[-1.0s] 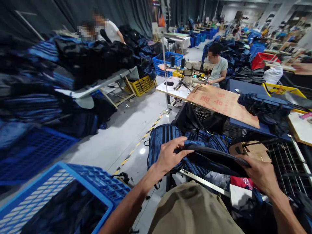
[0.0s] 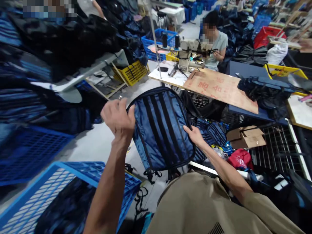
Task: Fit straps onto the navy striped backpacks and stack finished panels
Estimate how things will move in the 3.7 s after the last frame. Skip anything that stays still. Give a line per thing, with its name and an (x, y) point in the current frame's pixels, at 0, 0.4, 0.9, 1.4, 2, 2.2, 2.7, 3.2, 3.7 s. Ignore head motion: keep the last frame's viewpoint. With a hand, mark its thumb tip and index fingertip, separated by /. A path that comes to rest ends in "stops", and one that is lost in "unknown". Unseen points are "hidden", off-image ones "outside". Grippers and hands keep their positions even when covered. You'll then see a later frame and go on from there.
navy striped backpack panel: (161, 130) (166, 131) (163, 132) (163, 131) (178, 131) stops
navy striped backpack panel: (209, 136) (209, 136) (209, 136) (214, 128) (231, 102) (236, 118) (263, 147) (248, 147) (236, 140)
left hand: (137, 107)/(129, 102) (172, 147)/(169, 141) (171, 149)/(168, 142) (171, 149)/(168, 142) (209, 147)/(206, 139) (215, 144)/(212, 140) (212, 138)/(207, 139) (214, 159)/(211, 151) (208, 127)/(204, 126)
right hand: (184, 126)/(183, 129) (196, 138)/(197, 140) (192, 143)/(191, 145) unknown

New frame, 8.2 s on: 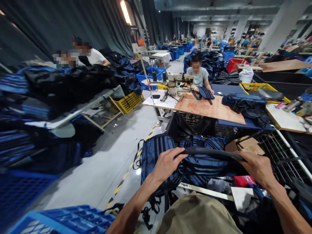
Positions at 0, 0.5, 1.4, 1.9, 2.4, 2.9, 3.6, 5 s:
navy striped backpack panel: (210, 161) (195, 153) (164, 154) (160, 151) (156, 153) (162, 153) (159, 162) (159, 162)
navy striped backpack panel: hidden hidden (194, 161) (194, 161) (192, 161) (199, 156) (204, 164) (221, 160)
left hand: (184, 151)/(186, 148) (154, 178)/(154, 168) (161, 154)/(159, 147) (169, 169)/(167, 161) (167, 174)/(166, 164) (170, 167)/(167, 162) (213, 167)/(210, 171) (167, 141)/(167, 140)
right hand: (236, 156)/(232, 155) (229, 142)/(231, 144) (182, 150)/(182, 151) unknown

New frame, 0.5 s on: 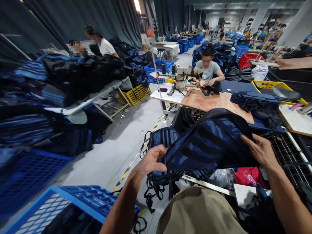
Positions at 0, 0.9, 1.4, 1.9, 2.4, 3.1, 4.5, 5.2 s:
navy striped backpack panel: (212, 144) (170, 146) (166, 143) (161, 145) (167, 145) (165, 153) stops
navy striped backpack panel: hidden (196, 156) (196, 156) (194, 155) (203, 152) (210, 159) (227, 157) (221, 153)
left hand: (166, 166)/(164, 157) (167, 145)/(166, 139) (174, 161)/(171, 153) (171, 165)/(170, 156) (175, 159)/(172, 154) (220, 162)/(215, 166) (176, 133)/(175, 132) (239, 171)/(228, 163)
right hand: (241, 139)/(241, 141) (187, 144)/(187, 145) unknown

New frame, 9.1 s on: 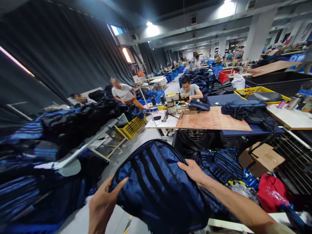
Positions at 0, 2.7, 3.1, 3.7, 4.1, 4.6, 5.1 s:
navy striped backpack panel: (158, 185) (166, 202) stops
navy striped backpack panel: hidden (218, 176) (216, 181) (209, 202) (207, 202) (204, 203) (222, 199)
right hand: (177, 163)/(179, 170) (220, 174)/(214, 171) (217, 179)/(211, 174) (207, 195)/(203, 193) (208, 195)/(206, 202) (208, 202)/(215, 217) (220, 169)/(220, 172)

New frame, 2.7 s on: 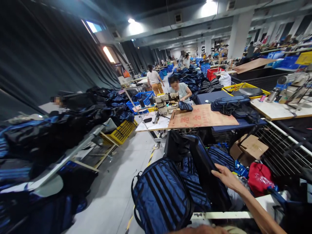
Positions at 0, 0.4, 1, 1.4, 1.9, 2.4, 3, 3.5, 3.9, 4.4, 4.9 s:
navy striped backpack panel: (209, 172) (207, 177) (201, 198) (200, 198) (196, 200) (213, 193) (210, 160) (208, 181) (209, 191) (209, 177) (212, 189)
right hand: (210, 170)/(206, 167) (208, 175)/(202, 172) (199, 192)/(196, 191) (200, 192)/(199, 198) (200, 198)/(208, 211) (211, 165)/(211, 167) (214, 172)/(210, 167) (221, 183)/(213, 173) (224, 198)/(229, 191) (228, 163)/(228, 167) (216, 177)/(205, 170)

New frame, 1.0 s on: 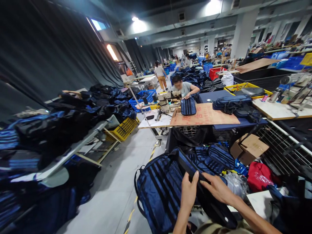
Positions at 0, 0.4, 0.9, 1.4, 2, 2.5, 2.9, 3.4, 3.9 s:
navy striped backpack panel: (202, 187) (201, 187) (198, 188) (213, 184) (211, 153) (209, 171) (210, 179) (210, 168) (213, 177)
left hand: (195, 170)/(197, 171) (195, 171)/(194, 173) (178, 163)/(178, 169) (192, 177)/(190, 170) (176, 164)/(180, 160) (219, 183)/(217, 178) (190, 169)/(194, 171) (180, 169)/(187, 164) (199, 171)/(204, 166)
right hand: (201, 182)/(197, 181) (201, 181)/(200, 188) (201, 187)/(209, 199) (212, 159)/(212, 162) (215, 163)/(211, 159) (222, 173)/(214, 165) (224, 185)/(229, 181) (229, 156)/(229, 160) (216, 167)/(207, 161)

